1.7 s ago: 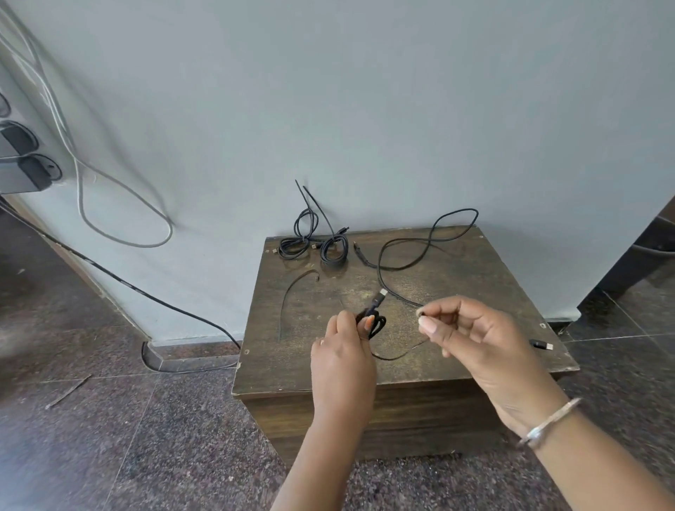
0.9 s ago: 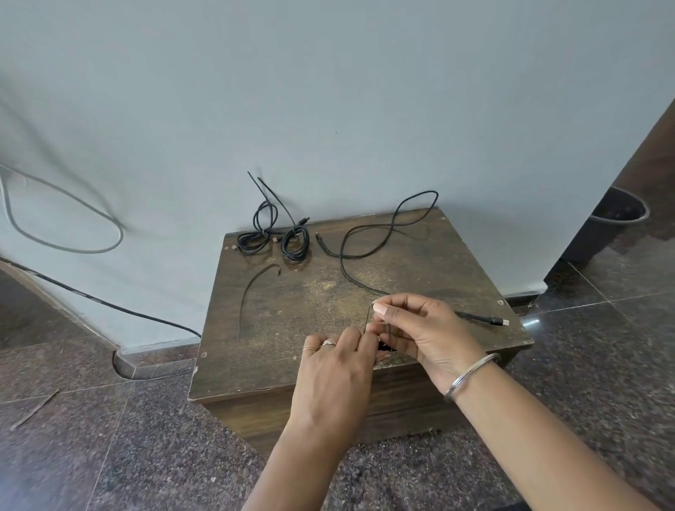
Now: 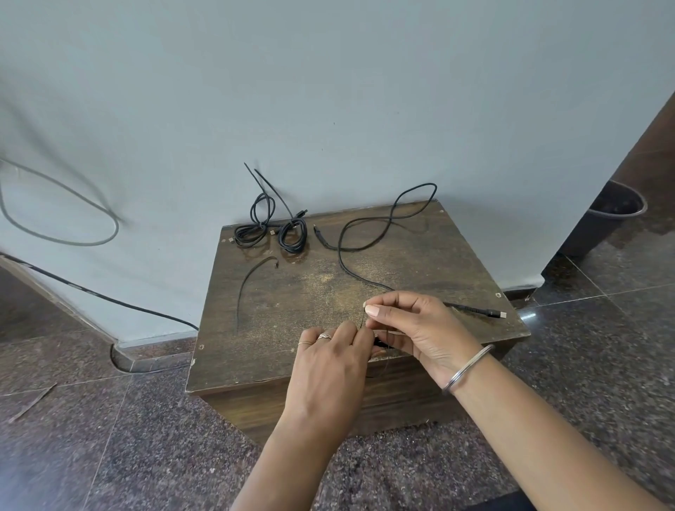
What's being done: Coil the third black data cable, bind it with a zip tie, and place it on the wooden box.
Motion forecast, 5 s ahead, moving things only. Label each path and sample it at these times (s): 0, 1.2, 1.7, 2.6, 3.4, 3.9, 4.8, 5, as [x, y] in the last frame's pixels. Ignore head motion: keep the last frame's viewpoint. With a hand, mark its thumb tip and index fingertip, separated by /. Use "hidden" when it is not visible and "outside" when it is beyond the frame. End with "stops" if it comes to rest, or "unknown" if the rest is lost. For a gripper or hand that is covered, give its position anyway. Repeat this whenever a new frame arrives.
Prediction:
black data cable: [380, 343] [369, 343] [358, 389] [360, 412] [347, 389] [351, 386] [317, 341] [317, 338]
black zip tie: [384, 333] [374, 340] [377, 329] [400, 325] [373, 313] [389, 293] [311, 271] [315, 269]
left hand: [357, 371]/[363, 346] [358, 322]/[357, 324] [358, 338]/[368, 361] [379, 358]/[388, 378] [362, 341]/[357, 355] [368, 338]/[364, 352] [325, 314]/[319, 304] [320, 309]/[315, 301]
right hand: [365, 306]/[363, 304] [365, 301]/[361, 304] [389, 295]/[389, 300] [423, 274]/[422, 272] [355, 327]/[360, 330] [358, 322]/[361, 328] [336, 343]/[337, 320] [340, 337]/[338, 322]

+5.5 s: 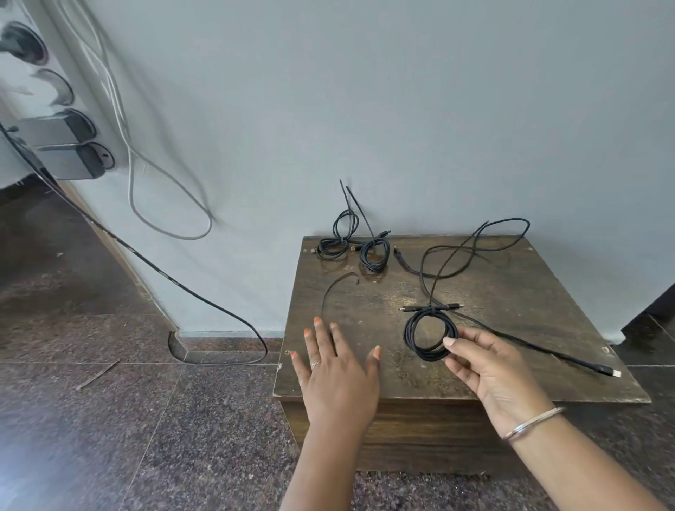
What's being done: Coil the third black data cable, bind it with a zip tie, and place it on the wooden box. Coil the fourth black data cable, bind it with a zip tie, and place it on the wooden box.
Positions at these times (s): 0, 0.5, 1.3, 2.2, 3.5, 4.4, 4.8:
black data cable: [429, 332] [349, 259] [328, 281] [346, 285] stops
black zip tie: [447, 261] [353, 192] [334, 242] [354, 235] stops
black data cable: [448, 273] [448, 273] [448, 273] [447, 276] [446, 282] [523, 320] [558, 311]
left hand: [373, 340]/[329, 314] [426, 363]/[367, 324] [425, 371]/[382, 324] [452, 351]/[441, 328] [454, 355]/[464, 370] [417, 320]/[442, 321] [471, 350]/[486, 349]
right hand: [443, 341]/[447, 328] [361, 259]/[363, 256] [344, 281]/[349, 278] [575, 368]/[555, 341] [472, 374]/[442, 334] [448, 385]/[437, 404] [474, 399]/[484, 435]

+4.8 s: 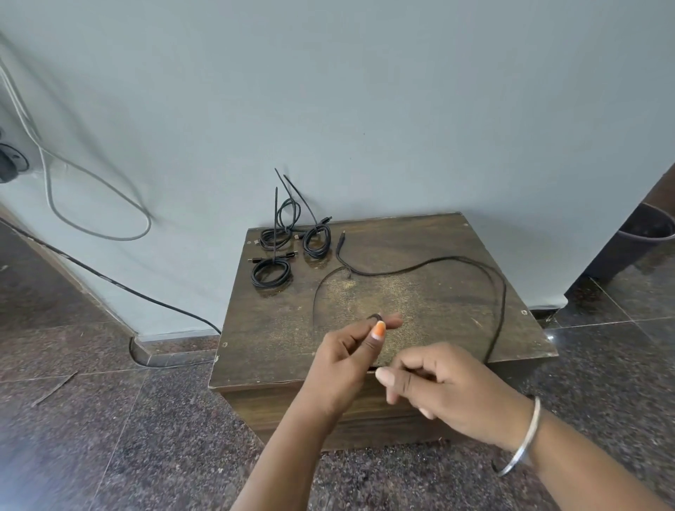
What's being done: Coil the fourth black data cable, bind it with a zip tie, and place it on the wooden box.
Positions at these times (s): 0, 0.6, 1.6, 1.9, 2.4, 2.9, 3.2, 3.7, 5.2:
black data cable: [475, 279] [437, 308] [396, 338] [398, 348] [402, 358] [370, 344] [351, 330] [363, 339] [327, 326]
left hand: [384, 323]/[403, 321] [380, 319]/[395, 347] [381, 319]/[394, 343] [391, 328]/[402, 365] [396, 330]/[413, 380] [357, 307]/[375, 342] [322, 294]/[340, 314] [350, 302]/[375, 315] [317, 302]/[332, 316]
right hand: [377, 367]/[389, 399] [406, 327]/[395, 328] [371, 383]/[395, 407] [416, 318]/[410, 349] [431, 297]/[422, 322] [419, 324]/[409, 323] [407, 357]/[388, 354] [412, 384]/[405, 404] [497, 295]/[470, 404]

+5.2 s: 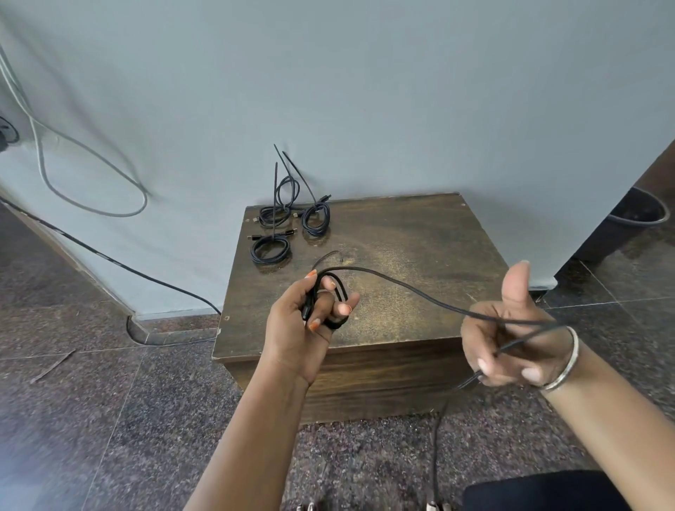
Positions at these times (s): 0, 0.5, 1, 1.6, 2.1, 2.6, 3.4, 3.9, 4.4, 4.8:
black data cable: [329, 297] [346, 307] [363, 322] [341, 303] [367, 314] [377, 329] [345, 308] [386, 336] [371, 324] [348, 308]
left hand: [319, 276]/[334, 288] [341, 280]/[355, 296] [362, 295]/[381, 315] [333, 275]/[351, 284] [370, 286]/[396, 301] [383, 300]/[405, 332] [346, 278]/[355, 288] [393, 312]/[416, 336] [362, 290]/[395, 314] [338, 276]/[364, 286]
right hand: [496, 264]/[467, 365] [412, 295]/[417, 280] [396, 306]/[383, 265] [368, 323]/[368, 348] [378, 308]/[382, 334] [392, 296]/[403, 309] [360, 330]/[350, 344] [394, 299]/[400, 318] [388, 304]/[379, 315] [365, 336]/[351, 346]

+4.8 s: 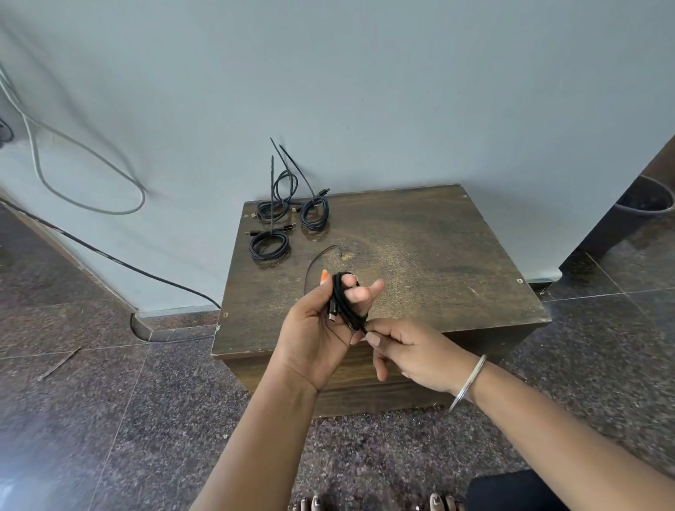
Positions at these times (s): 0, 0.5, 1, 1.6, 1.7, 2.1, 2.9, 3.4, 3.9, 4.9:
black data cable: [346, 303] [368, 315] [379, 324] [389, 326] [392, 324] [385, 325] [342, 297] [305, 282] [295, 271] [315, 274]
black zip tie: [309, 267] [309, 267] [309, 267] [309, 267] [309, 267] [309, 267] [312, 254] [374, 265] [349, 289] [343, 300]
left hand: [335, 271]/[362, 281] [369, 287]/[384, 310] [381, 292]/[400, 331] [374, 287]/[394, 320] [377, 287]/[394, 320] [366, 291]/[371, 310] [316, 267]/[330, 292] [276, 265]/[298, 281] [276, 262]/[289, 278] [297, 264]/[307, 270]
right hand: [365, 331]/[350, 342] [366, 325]/[370, 329] [389, 297]/[382, 292] [391, 299]/[378, 303] [392, 300]/[378, 303] [377, 297]/[365, 301] [355, 253]/[350, 255] [422, 290]/[420, 291] [402, 313]/[401, 312] [383, 320]/[374, 309]

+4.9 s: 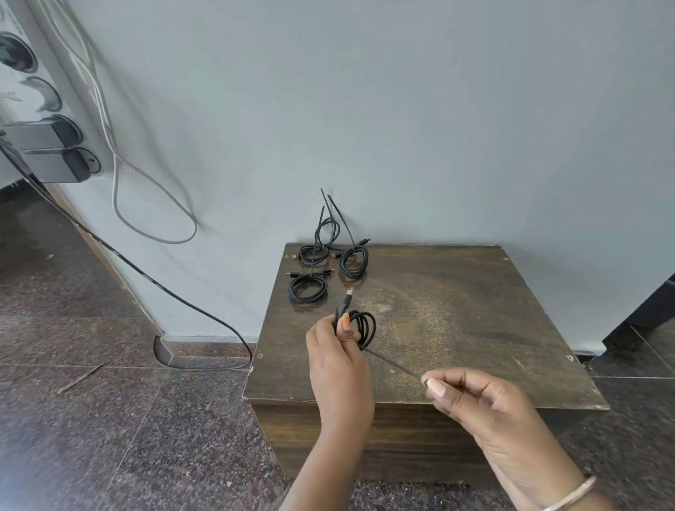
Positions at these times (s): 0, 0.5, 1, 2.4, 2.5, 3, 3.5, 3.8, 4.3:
black data cable: [356, 327] [386, 337] [419, 363] [432, 378] [432, 378] [428, 395] [435, 433] [447, 456] [433, 436]
black zip tie: [388, 361] [418, 361] [440, 382] [444, 376] [447, 380] [446, 349] [459, 367] [496, 370] [483, 370]
left hand: [341, 316]/[348, 321] [382, 322]/[377, 339] [426, 360]/[419, 362] [430, 393]/[430, 390] [435, 383]/[431, 383] [419, 354]/[416, 387] [442, 378]/[424, 413] [462, 402]/[443, 434] [452, 395]/[447, 401]
right hand: [432, 390]/[419, 374] [468, 353]/[449, 340] [440, 337]/[436, 325] [431, 353]/[423, 343] [431, 347]/[423, 349] [455, 334]/[445, 332] [455, 336]/[462, 340] [512, 321]/[530, 320] [488, 316]/[485, 310]

